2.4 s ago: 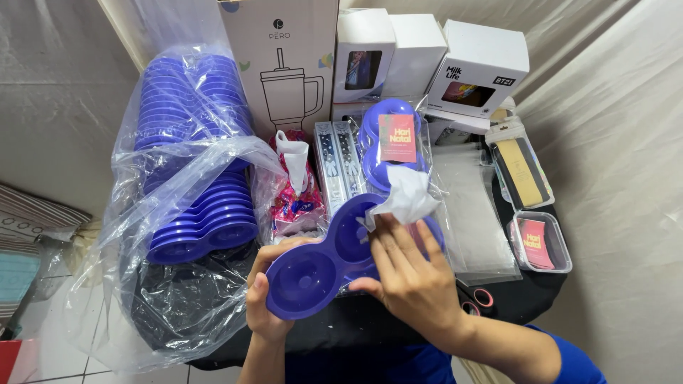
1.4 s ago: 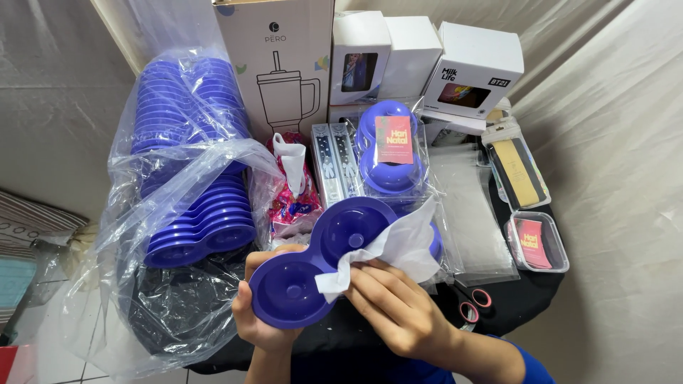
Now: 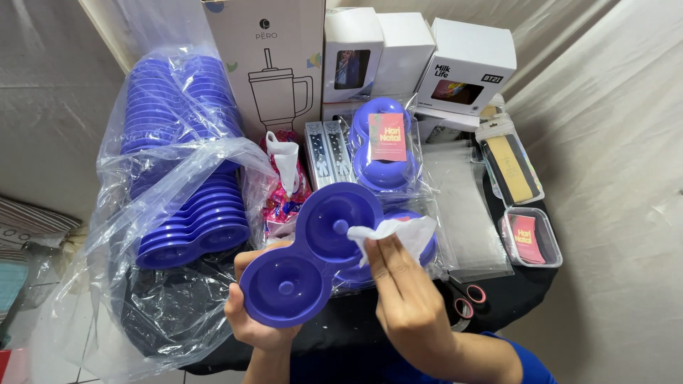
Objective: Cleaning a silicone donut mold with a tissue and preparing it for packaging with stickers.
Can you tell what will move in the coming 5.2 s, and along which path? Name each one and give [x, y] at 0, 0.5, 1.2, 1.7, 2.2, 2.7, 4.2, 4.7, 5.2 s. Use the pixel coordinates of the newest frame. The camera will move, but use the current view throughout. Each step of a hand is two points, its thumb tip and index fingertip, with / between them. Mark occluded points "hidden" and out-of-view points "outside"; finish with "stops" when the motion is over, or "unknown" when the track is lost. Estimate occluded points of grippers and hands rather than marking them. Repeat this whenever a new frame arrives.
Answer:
purple double donut mold: [313, 254] [320, 251] [316, 243] [332, 247] [330, 249] [317, 268] [309, 247] [340, 245] [322, 259]
white wiping tissue: [397, 235] [374, 276] [353, 266] [338, 242] [328, 297] [347, 216] [323, 309] [375, 281] [364, 240]
left hand: [230, 287]/[272, 261] [243, 279]/[282, 253] [246, 266]/[279, 244] [250, 268]/[291, 240] [236, 276]/[295, 254] [249, 269]/[304, 244] [231, 265]/[267, 245] [268, 267]/[287, 240] [334, 325]/[281, 246]
right hand: [399, 272]/[371, 246] [403, 281]/[383, 270] [341, 310]/[312, 298] [318, 274]/[308, 240] [300, 332]/[276, 313] [324, 296]/[307, 286] [316, 354]/[299, 344] [388, 257]/[409, 211] [356, 280]/[376, 246]

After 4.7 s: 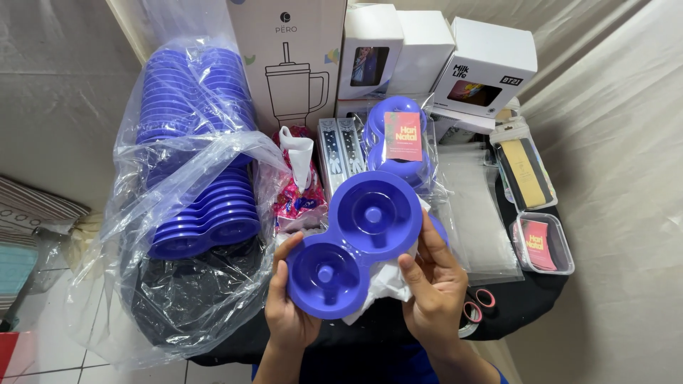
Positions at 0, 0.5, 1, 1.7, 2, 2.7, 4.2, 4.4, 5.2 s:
purple double donut mold: [352, 244] [334, 257] [287, 271] [303, 264] [301, 256] [287, 257] [263, 253] [264, 251] [289, 249]
white wiping tissue: [386, 282] [376, 240] [329, 289] [338, 272] [317, 303] [334, 262] [347, 284] [421, 251] [316, 281]
left hand: [279, 263]/[299, 236] [346, 325]/[294, 243] [247, 277]/[324, 240] [272, 264]/[344, 231] [255, 261]/[326, 227] [252, 264]/[328, 227] [230, 268]/[281, 218] [225, 260]/[283, 213] [253, 250]/[330, 236]
right hand: [401, 258]/[423, 213] [366, 280]/[388, 246] [325, 328]/[308, 317] [304, 329]/[300, 292] [300, 345]/[280, 329] [305, 326]/[297, 281] [319, 316]/[324, 285] [428, 269]/[427, 259] [308, 325]/[298, 297]

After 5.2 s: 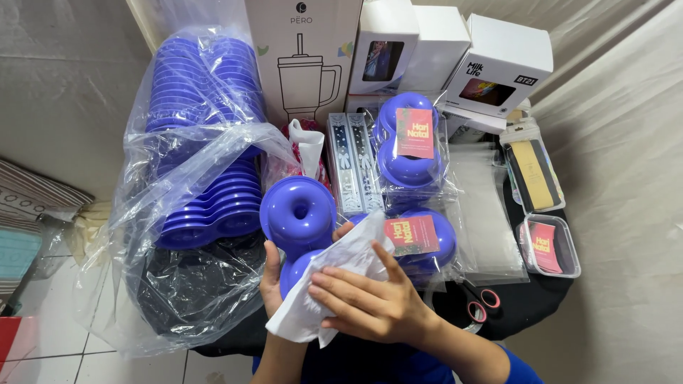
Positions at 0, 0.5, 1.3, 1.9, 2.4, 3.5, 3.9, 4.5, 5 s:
purple double donut mold: [301, 243] [305, 248] [317, 256] [327, 276] [347, 320] [344, 292] [344, 321] [347, 294] [341, 306]
white wiping tissue: [329, 275] [377, 299] [351, 272] [454, 254] [375, 237] [490, 263] [364, 233] [384, 255] [373, 238]
left hand: [265, 243]/[342, 232] [264, 244]/[332, 224] [278, 261]/[351, 230] [296, 266]/[357, 249] [359, 279]/[362, 276] [319, 297]/[377, 304] [322, 290]/[377, 294] [334, 287]/[375, 288] [328, 273]/[375, 324]
right hand: [320, 320]/[311, 291] [379, 305]/[387, 312] [336, 318]/[325, 279] [432, 297]/[424, 289] [366, 302]/[364, 302] [480, 258]/[477, 251] [354, 291]/[336, 286] [381, 240]/[384, 230] [361, 296]/[356, 292]

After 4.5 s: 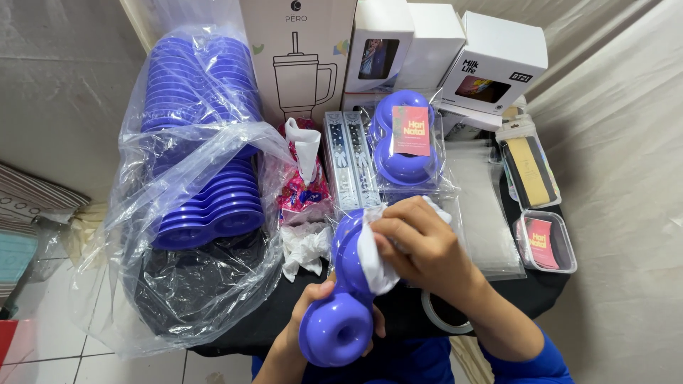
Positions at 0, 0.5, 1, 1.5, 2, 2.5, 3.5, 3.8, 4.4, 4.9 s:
purple double donut mold: [344, 291] [338, 304] [345, 288] [336, 307] [336, 289] [324, 289] [328, 292] [328, 295] [330, 296] [331, 302]
white wiping tissue: [380, 252] [368, 235] [396, 229] [367, 228] [382, 267] [371, 311] [357, 259] [361, 276] [358, 260] [401, 243]
left hand: [330, 285]/[372, 285] [325, 271]/[372, 321] [324, 279]/[371, 295] [322, 278]/[375, 313] [308, 291]/[356, 291] [295, 292]/[330, 281] [306, 281]/[314, 231] [307, 278]/[312, 230] [309, 279]/[314, 230] [304, 284]/[314, 234]
right hand: [376, 237]/[379, 227] [357, 293]/[352, 289] [392, 243]/[385, 217] [355, 287]/[352, 280] [369, 287]/[379, 240] [369, 311]/[370, 296] [359, 291]/[349, 275] [371, 307]/[357, 296] [361, 290]/[361, 261] [402, 253]/[401, 243]

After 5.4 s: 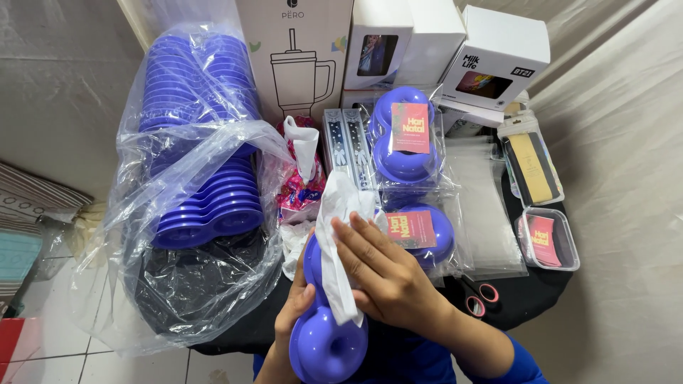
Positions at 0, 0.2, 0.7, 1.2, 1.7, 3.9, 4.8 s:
purple double donut mold: [329, 309] [326, 301] [330, 307] [336, 302] [329, 319] [302, 292] [265, 294]
white wiping tissue: [341, 237] [365, 254] [345, 256] [359, 239] [336, 231] [338, 264] [548, 278]
left hand: [310, 288]/[318, 238] [299, 287]/[303, 234] [313, 292]/[323, 242] [315, 286]/[325, 236] [302, 282]/[320, 250] [288, 382]/[288, 326] [240, 283]/[229, 249]
right hand: [351, 296]/[334, 246] [361, 276]/[361, 237] [355, 268]/[339, 242] [376, 237]/[358, 227] [318, 290]/[311, 273] [348, 301]/[328, 274] [555, 284]/[593, 279]

